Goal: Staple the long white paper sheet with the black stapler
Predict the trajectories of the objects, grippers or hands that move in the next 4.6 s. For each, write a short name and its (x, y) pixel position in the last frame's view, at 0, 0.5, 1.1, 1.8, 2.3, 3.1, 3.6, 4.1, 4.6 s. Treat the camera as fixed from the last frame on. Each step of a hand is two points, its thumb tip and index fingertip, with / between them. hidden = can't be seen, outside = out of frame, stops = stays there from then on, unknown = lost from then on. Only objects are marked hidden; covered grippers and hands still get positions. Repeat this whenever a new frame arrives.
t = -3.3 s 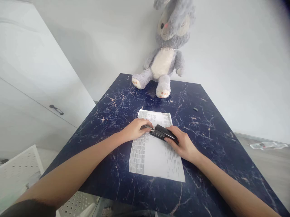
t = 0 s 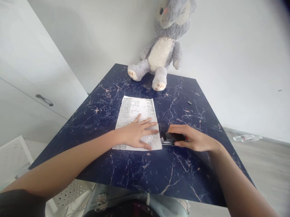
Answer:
black stapler: (173, 138) (173, 140) (167, 139) (167, 141) (189, 135) (185, 132) (188, 133) (137, 122) (118, 118)
long white paper sheet: (138, 122) (141, 125) (141, 125) (141, 125) (141, 127) (183, 145) (182, 143) (131, 134) (116, 133)
left hand: (152, 151)/(161, 133) (155, 153)/(163, 134) (157, 153)/(165, 133) (158, 154)/(164, 133) (148, 138)/(154, 123) (138, 109)/(133, 119) (119, 100)/(108, 104) (106, 88)/(99, 98) (95, 84)/(93, 96)
right hand: (174, 143)/(168, 140) (171, 146)/(163, 142) (163, 128)/(161, 136) (158, 132)/(159, 133) (179, 136)/(182, 135) (181, 130)/(183, 129) (185, 104)/(186, 101) (137, 96)/(141, 91) (113, 96)/(109, 94)

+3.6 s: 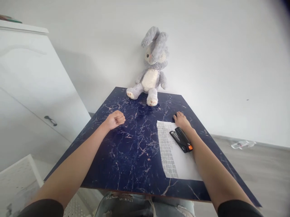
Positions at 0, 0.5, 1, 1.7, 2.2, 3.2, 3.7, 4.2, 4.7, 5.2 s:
black stapler: (182, 140) (137, 134) (121, 131) (146, 136) (147, 135) (150, 132) (147, 133) (150, 136) stops
long white paper sheet: (178, 149) (132, 145) (119, 144) (146, 147) (148, 144) stops
left hand: (123, 115)/(114, 119) (112, 107)/(107, 115) (105, 105)/(102, 113) (138, 128)/(141, 127) (133, 121)/(138, 123) (133, 114)/(133, 114) (148, 135)/(148, 136) (126, 108)/(128, 107) (124, 108)/(126, 110) (125, 115)/(125, 114)
right hand: (175, 116)/(175, 113) (135, 111)/(138, 107) (117, 113)/(113, 111) (150, 125)/(150, 126) (151, 141)/(148, 135) (150, 135)/(150, 135) (150, 138)/(147, 131) (174, 114)/(173, 114) (176, 116)/(175, 113) (174, 116)/(172, 116)

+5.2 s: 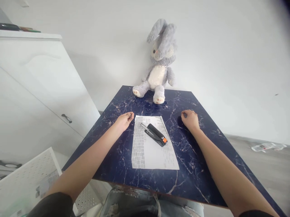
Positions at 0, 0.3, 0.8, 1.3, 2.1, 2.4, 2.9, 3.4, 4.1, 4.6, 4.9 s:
black stapler: (156, 134) (156, 134) (156, 134) (156, 134) (155, 133) (155, 133) (155, 132) (155, 132) (154, 134) (182, 132) (180, 136)
left hand: (131, 113)/(131, 112) (139, 118)/(141, 116) (139, 115)/(142, 114) (144, 124)/(146, 117) (145, 128)/(149, 128) (146, 127)/(148, 128) (147, 129)/(149, 127) (145, 130)/(148, 128) (148, 133)/(149, 127) (157, 144)/(159, 130) (156, 143)/(159, 130)
right hand: (183, 114)/(181, 114) (181, 114)/(179, 115) (176, 116)/(174, 117) (165, 116)/(165, 118) (151, 132)/(152, 133) (151, 131)/(152, 132) (151, 131)/(152, 132) (151, 131)/(153, 132) (150, 134)/(149, 133) (179, 131)/(181, 132) (174, 139)/(173, 138)

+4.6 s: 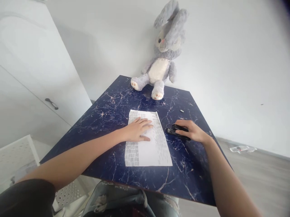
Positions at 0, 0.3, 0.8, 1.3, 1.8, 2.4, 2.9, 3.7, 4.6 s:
black stapler: (178, 131) (175, 135) (167, 142) (165, 143) (165, 143) (177, 135) (161, 120) (149, 123) (177, 133)
long white paper sheet: (146, 138) (146, 136) (146, 136) (146, 136) (146, 136) (146, 136) (145, 140) (145, 141) (172, 148)
left hand: (151, 142)/(154, 127) (150, 140)/(155, 127) (151, 148)/(158, 134) (150, 151)/(160, 137) (150, 151)/(158, 137) (148, 152)/(158, 137) (148, 156)/(159, 145) (148, 157)/(149, 152) (148, 134)/(143, 139)
right hand: (175, 130)/(177, 131) (171, 138)/(168, 137) (163, 147)/(157, 142) (160, 129)/(161, 137) (157, 135)/(156, 137) (174, 140)/(174, 138) (159, 120)/(163, 123) (149, 125)/(153, 127) (191, 121)/(186, 118)

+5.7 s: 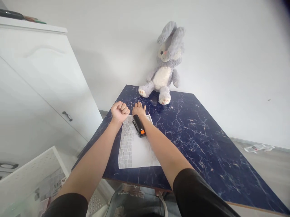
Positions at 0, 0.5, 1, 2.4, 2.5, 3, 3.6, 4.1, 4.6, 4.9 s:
black stapler: (139, 126) (144, 128) (162, 126) (164, 124) (164, 124) (166, 124) (169, 131) (166, 130) stops
long white paper sheet: (138, 141) (145, 143) (165, 145) stops
left hand: (120, 101)/(118, 109) (131, 103)/(126, 110) (150, 123)/(155, 122) (155, 115)/(155, 114) (157, 116)/(157, 117) (157, 117)/(156, 118) (166, 129)/(163, 123) (150, 112)/(146, 120) (151, 114)/(143, 121) (144, 108)/(138, 118)
right hand: (134, 107)/(135, 103) (150, 119)/(147, 115) (165, 128)/(164, 123) (172, 129)/(163, 122) (172, 129)/(162, 124) (174, 128)/(166, 122) (168, 132)/(167, 122) (185, 112)/(183, 111) (182, 106)/(181, 109) (142, 102)/(138, 101)

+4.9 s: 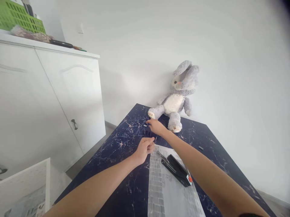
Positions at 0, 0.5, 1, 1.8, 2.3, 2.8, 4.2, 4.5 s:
black stapler: (178, 170) (178, 170) (178, 170) (178, 170) (178, 170) (178, 170) (191, 165) (203, 163)
small strip of staples: (145, 125) (152, 134) (160, 149) (160, 150) (158, 150) (159, 150) hidden hidden
left hand: (155, 138)/(146, 147) (153, 136)/(151, 141) (158, 140)/(156, 145) (158, 141)/(156, 146) (158, 142)/(157, 146) (159, 142)/(157, 147) (168, 162)/(172, 159) (170, 166)/(174, 163)
right hand: (151, 127)/(148, 125) (154, 136)/(150, 134) (164, 156)/(161, 152) (163, 155)/(160, 152) (163, 155)/(159, 151) (162, 155)/(159, 152) (195, 170)/(192, 164) (203, 167)/(202, 161)

